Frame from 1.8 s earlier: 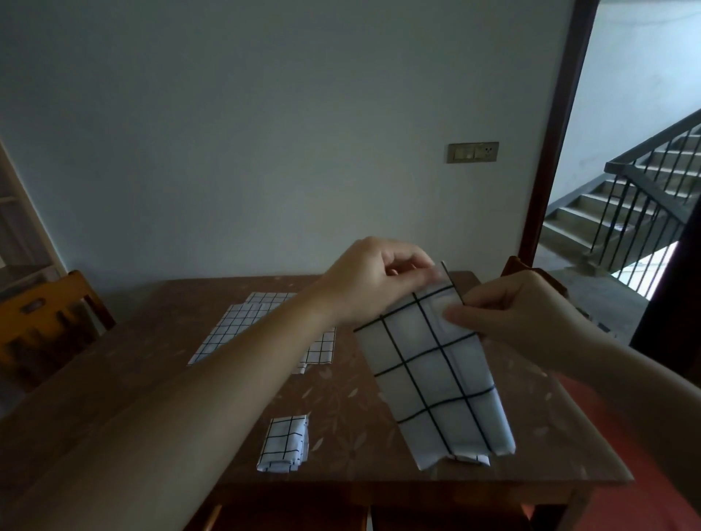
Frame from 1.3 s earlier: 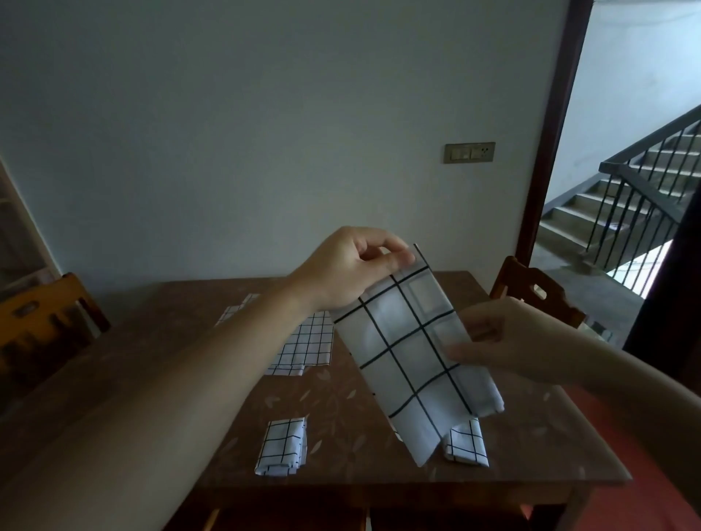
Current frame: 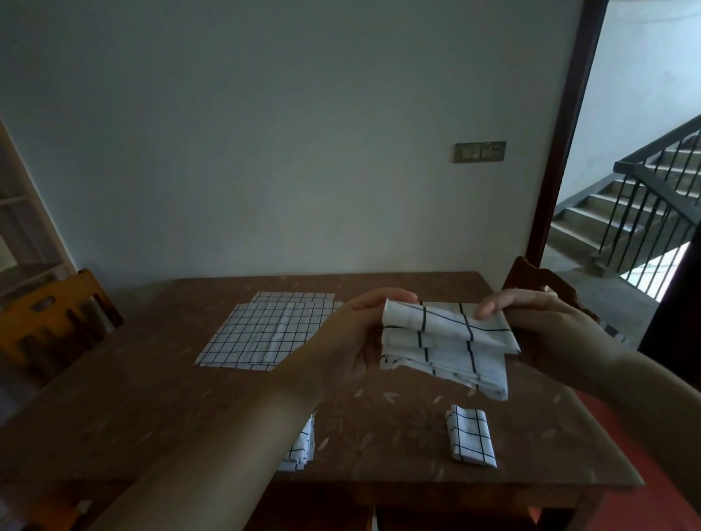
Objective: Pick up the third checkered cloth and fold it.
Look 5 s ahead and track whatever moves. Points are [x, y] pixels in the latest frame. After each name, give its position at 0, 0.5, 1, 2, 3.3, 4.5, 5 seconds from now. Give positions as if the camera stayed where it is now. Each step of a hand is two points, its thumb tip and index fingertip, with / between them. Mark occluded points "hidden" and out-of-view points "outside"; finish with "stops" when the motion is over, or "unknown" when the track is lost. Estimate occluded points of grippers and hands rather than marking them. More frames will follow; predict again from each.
white checkered cloth: [447, 345] [461, 330] [476, 355] [455, 307] [464, 332] [468, 334] [405, 321]
left hand: [399, 310]/[418, 306] [405, 285]/[440, 331] [439, 334]/[445, 341] [419, 296]/[428, 315] [426, 271]/[423, 310] [449, 319]/[443, 333] [381, 322]/[382, 347]
right hand: [495, 316]/[485, 324] [513, 304]/[508, 330] [478, 300]/[464, 302] [494, 305]/[474, 289] [495, 287]/[485, 311] [496, 302]/[494, 316] [408, 354]/[406, 365]

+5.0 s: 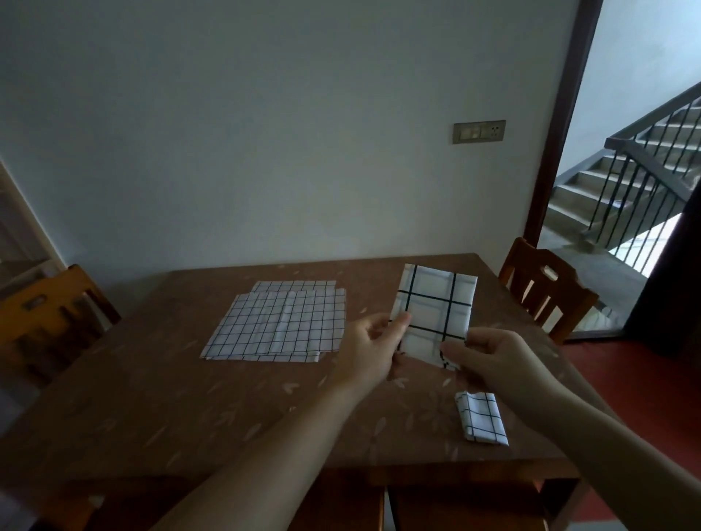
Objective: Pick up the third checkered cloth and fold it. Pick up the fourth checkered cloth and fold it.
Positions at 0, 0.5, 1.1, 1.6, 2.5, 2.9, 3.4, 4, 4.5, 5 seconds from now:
white checkered cloth: [434, 314] [209, 366] [151, 399] [149, 445] hidden hidden hidden [142, 442] stops
white checkered cloth: [277, 324] [277, 324] [277, 324] [277, 324] [277, 324] [282, 323] [272, 332] [197, 307] [176, 332] [298, 358]
left hand: [409, 315]/[410, 340] [130, 406]/[133, 417] [84, 416]/[93, 415] [98, 454]/[101, 445] [237, 331]/[234, 312] [259, 335]/[245, 327] [248, 327]/[246, 332] [179, 269]/[178, 277] [94, 267]/[133, 273] [219, 278]/[222, 276]
right hand: [440, 347]/[439, 359] [164, 405]/[167, 419] [135, 416]/[123, 422] [136, 438]/[139, 434] [281, 328]/[297, 320] [300, 332]/[320, 325] [296, 336]/[295, 342] [229, 293]/[227, 268] [225, 286]/[240, 296] [336, 278]/[348, 295]

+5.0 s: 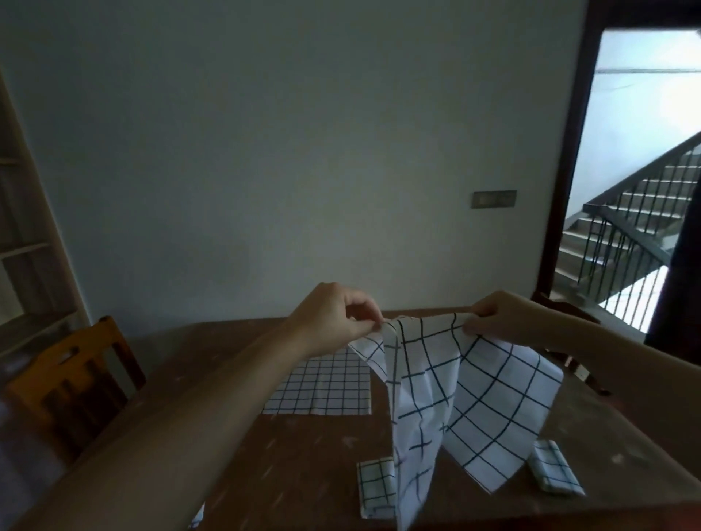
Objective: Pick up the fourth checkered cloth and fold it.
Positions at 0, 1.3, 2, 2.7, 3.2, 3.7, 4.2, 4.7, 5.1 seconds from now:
white checkered cloth: [455, 394] [531, 416] [504, 390] [532, 397] [583, 423] [542, 391] [557, 368] [542, 374] [501, 390]
left hand: [380, 323]/[385, 321] [464, 342]/[449, 336] [438, 277]/[437, 281] [449, 250]/[436, 262] [569, 257]/[560, 259] [541, 231]/[542, 239] [436, 282]/[470, 317] [494, 304]/[496, 310] [460, 300]/[445, 305]
right hand: [459, 324]/[481, 338] [559, 291]/[566, 311] [579, 297]/[572, 307] [586, 240]/[590, 277] [581, 253]/[597, 293] [553, 349]/[547, 351] [584, 273]/[560, 269] [602, 290]/[579, 296] [582, 332]/[580, 305]

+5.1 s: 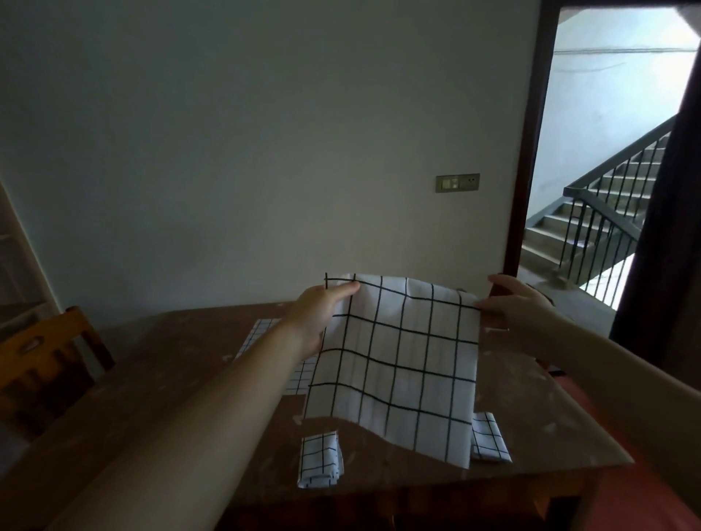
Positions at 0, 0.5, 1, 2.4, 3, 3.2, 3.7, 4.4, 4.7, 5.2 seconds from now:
white checkered cloth: [399, 361] [415, 345] [409, 340] [427, 352] [464, 358] [457, 362] [471, 343] [461, 346] [456, 346] [450, 338]
left hand: [356, 276]/[353, 282] [358, 291]/[353, 297] [347, 288]/[341, 291] [394, 285]/[392, 287] [402, 297]/[402, 285] [400, 295]/[394, 292] [408, 298]/[393, 295] [397, 296]/[382, 297] [397, 284]/[384, 287] [393, 272]/[391, 274]
right hand: [475, 305]/[482, 280] [480, 288]/[485, 253] [482, 286]/[477, 276] [462, 297]/[492, 311] [476, 286]/[482, 298] [478, 294]/[484, 299] [481, 276]/[481, 268] [478, 271]/[482, 277] [487, 266]/[486, 275] [496, 268]/[492, 281]

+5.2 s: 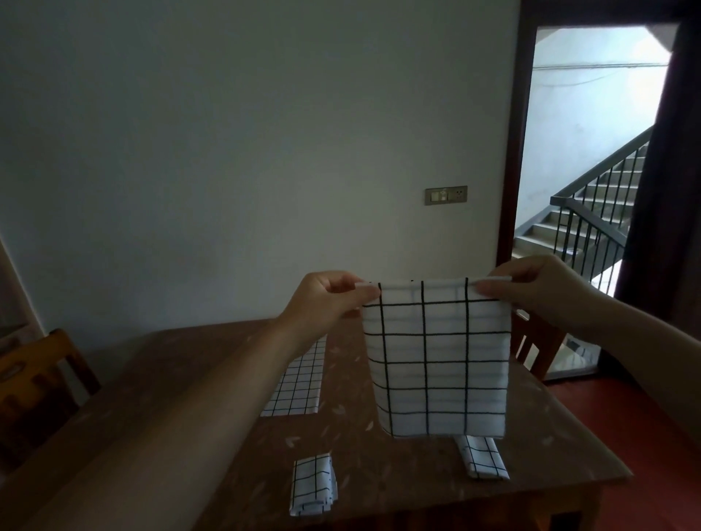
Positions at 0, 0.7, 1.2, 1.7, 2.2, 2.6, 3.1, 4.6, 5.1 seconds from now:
white checkered cloth: [437, 357] [424, 398] [442, 340] [400, 324] [425, 361] [426, 347] [435, 388] [413, 316] [438, 348]
left hand: [378, 291]/[377, 293] [376, 276]/[380, 286] [383, 393]/[378, 401] [367, 311]/[371, 322] [354, 321]/[363, 319] [370, 319]/[389, 346] [402, 348]/[412, 342] [381, 318]/[373, 312] [382, 304]/[406, 323]
right hand: [480, 285]/[478, 298] [384, 269]/[397, 290] [423, 225]/[437, 244] [436, 311]/[429, 314] [451, 325]/[448, 321] [466, 313]/[460, 323] [410, 308]/[414, 326] [442, 314]/[446, 325] [486, 316]/[467, 337]

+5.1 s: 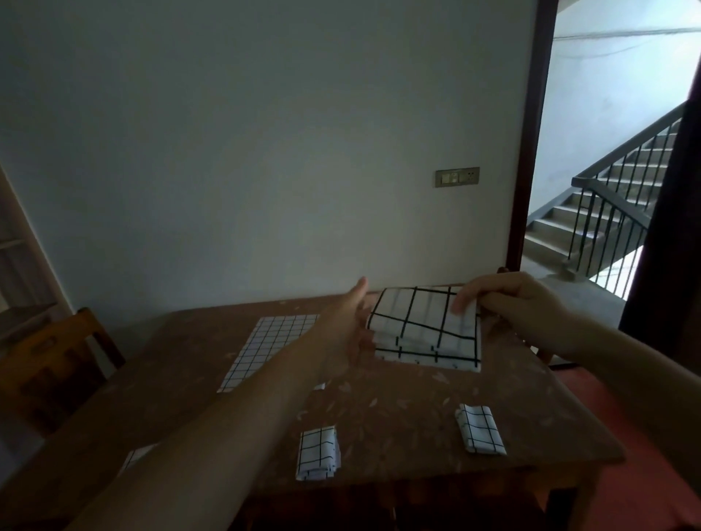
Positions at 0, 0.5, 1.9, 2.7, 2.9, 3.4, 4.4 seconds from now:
white checkered cloth: [426, 326] [504, 374] outside [592, 253] [552, 253] [502, 286] [508, 293]
left hand: [375, 284]/[399, 303] [470, 340]/[481, 330] [694, 266]/[688, 273] [581, 278]/[577, 275] [541, 278]/[538, 276] [500, 311]/[503, 307] [484, 307]/[464, 310]
right hand: [474, 296]/[452, 315] [497, 324]/[503, 355] outside [573, 274]/[573, 277] [533, 268]/[536, 269] [493, 299]/[489, 301] [478, 287]/[458, 284]

